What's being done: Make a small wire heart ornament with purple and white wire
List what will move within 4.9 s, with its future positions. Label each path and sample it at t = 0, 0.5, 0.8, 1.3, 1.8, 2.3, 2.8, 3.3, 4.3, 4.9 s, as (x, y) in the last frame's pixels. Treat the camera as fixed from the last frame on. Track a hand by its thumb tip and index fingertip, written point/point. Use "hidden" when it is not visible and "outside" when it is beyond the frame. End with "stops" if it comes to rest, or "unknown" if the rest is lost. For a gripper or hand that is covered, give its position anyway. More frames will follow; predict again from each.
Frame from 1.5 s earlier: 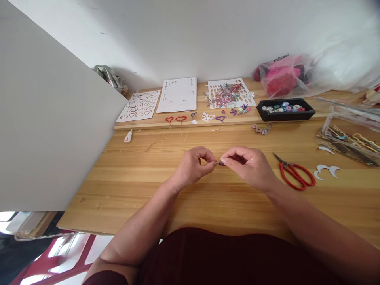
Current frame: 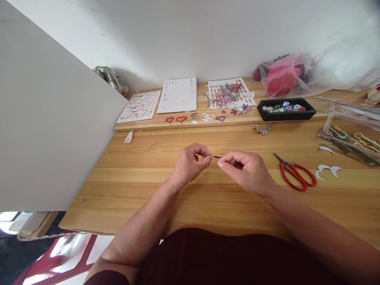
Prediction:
purple and white wire ornament piece: (216, 157) (222, 161) (216, 154) (221, 159) (221, 163) (223, 167) (217, 153) (221, 161) (223, 164) (223, 164)
left hand: (213, 157)/(209, 158) (220, 161)/(215, 163) (213, 155)/(210, 156) (219, 159)/(215, 161) (218, 163)/(213, 163) (221, 166)/(217, 167) (215, 154)/(210, 156) (219, 161)/(214, 162) (222, 164)/(216, 166) (222, 164)/(216, 166)
right hand: (220, 163)/(220, 167) (218, 160)/(220, 164) (218, 164)/(219, 169) (220, 159)/(223, 162) (223, 158)/(223, 161) (222, 157)/(222, 160) (216, 163)/(218, 168) (224, 156)/(224, 160) stops

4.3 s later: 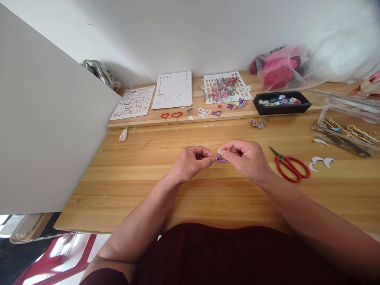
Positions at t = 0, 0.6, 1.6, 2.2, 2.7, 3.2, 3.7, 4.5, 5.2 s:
purple and white wire ornament piece: (219, 159) (220, 159) (217, 153) (217, 156) (220, 159) (221, 162) (213, 148) (213, 149) (213, 152)
left hand: (218, 159)/(213, 161) (218, 159)/(213, 161) (216, 152)/(211, 155) (215, 155)/(211, 156) (217, 159)/(213, 160) (219, 161)/(214, 162) (210, 149)/(207, 151) (210, 151)/(207, 152) (211, 152)/(208, 154)
right hand: (220, 151)/(219, 154) (220, 150)/(219, 153) (215, 157)/(219, 158) (221, 152)/(220, 156) (220, 152)/(219, 155) (218, 154)/(219, 157) (211, 160)/(214, 164) stops

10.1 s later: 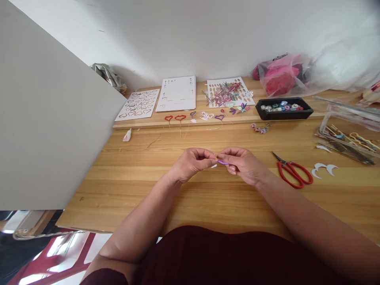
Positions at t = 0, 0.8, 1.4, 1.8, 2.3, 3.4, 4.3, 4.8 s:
purple and white wire ornament piece: (221, 162) (223, 164) (216, 159) (221, 159) (215, 155) (215, 157) (220, 154) (216, 153)
left hand: (219, 163)/(215, 162) (220, 163)/(216, 163) (215, 157)/(214, 160) (219, 158)/(215, 160) (212, 153)/(212, 156) (212, 155)/(212, 158) (217, 154)/(214, 156) (217, 153)/(213, 155)
right hand: (218, 157)/(220, 159) (219, 157)/(221, 160) (218, 161)/(220, 165) (219, 157)/(223, 159) (214, 162)/(218, 167) (216, 162)/(219, 166) (217, 157)/(222, 158) (216, 154)/(221, 157)

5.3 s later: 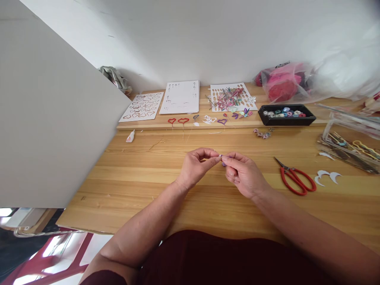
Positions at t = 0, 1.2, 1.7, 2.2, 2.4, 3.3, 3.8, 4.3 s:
purple and white wire ornament piece: (222, 159) (221, 158) (221, 155) (217, 156) (223, 163) (218, 157) (222, 158) (216, 153)
left hand: (221, 158)/(218, 157) (220, 156)/(217, 158) (218, 154)/(215, 157) (214, 156)/(211, 157) (221, 163)/(216, 163) (215, 157)/(212, 158) (219, 157)/(214, 159) (213, 152)/(210, 154)
right hand: (222, 157)/(227, 161) (221, 157)/(224, 160) (218, 158)/(220, 161) (217, 166)/(219, 170) (224, 158)/(226, 162) (216, 164)/(219, 171) (217, 162)/(222, 166) (216, 164)/(221, 171)

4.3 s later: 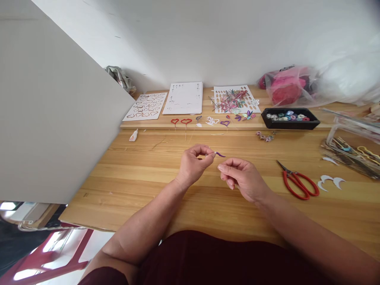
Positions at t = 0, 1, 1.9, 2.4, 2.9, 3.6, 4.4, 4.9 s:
purple and white wire ornament piece: (219, 154) (219, 154) (218, 155) (227, 169) (218, 156) (227, 168) (227, 164) (219, 154)
left hand: (216, 154)/(213, 156) (216, 154)/(213, 156) (215, 155)/(212, 157) (226, 168)/(221, 168) (215, 155)/(213, 157) (226, 168)/(220, 168) (224, 162)/(219, 163) (216, 154)/(213, 156)
right hand: (218, 166)/(223, 172) (215, 168)/(221, 174) (218, 168)/(223, 173) (225, 158)/(228, 161) (218, 166)/(223, 173) (227, 157)/(229, 161) (223, 160)/(226, 163) (218, 166)/(221, 173)

